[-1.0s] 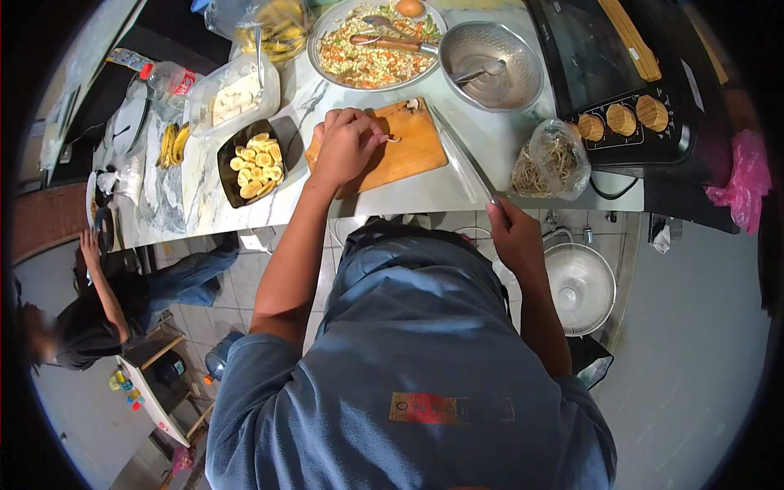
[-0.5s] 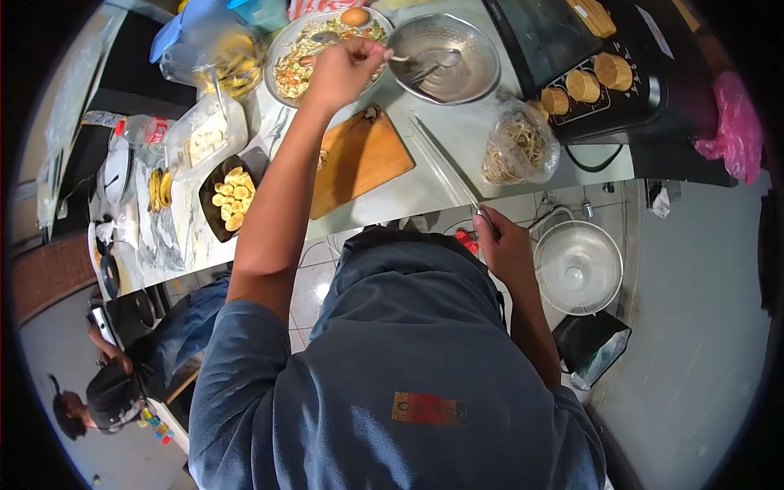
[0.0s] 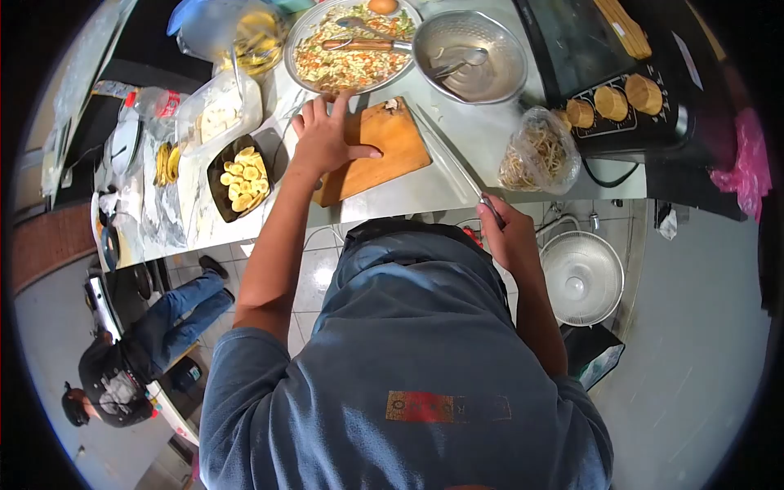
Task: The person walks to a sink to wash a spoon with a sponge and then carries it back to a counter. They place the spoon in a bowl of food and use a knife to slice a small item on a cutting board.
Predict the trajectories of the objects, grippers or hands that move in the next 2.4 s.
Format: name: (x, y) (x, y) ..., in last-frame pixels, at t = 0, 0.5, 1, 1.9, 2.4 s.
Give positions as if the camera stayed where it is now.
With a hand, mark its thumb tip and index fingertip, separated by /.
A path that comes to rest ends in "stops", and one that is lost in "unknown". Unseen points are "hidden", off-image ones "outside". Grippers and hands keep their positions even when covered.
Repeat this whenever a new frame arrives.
long kitchen knife: (458, 164) (439, 156) (429, 155) (433, 151) (427, 163)
small bunch of bean sprouts: (332, 147) (327, 147) (322, 147) (344, 147) (363, 152)
left hand: (378, 151)/(350, 91) (362, 139)/(335, 106) (312, 141)/(313, 124) (352, 148)/(356, 138) (366, 158)/(363, 146)
right hand: (482, 208)/(484, 200) (468, 196)/(469, 187) (458, 191)/(461, 183) (464, 191)/(466, 179) (461, 201)/(461, 192)

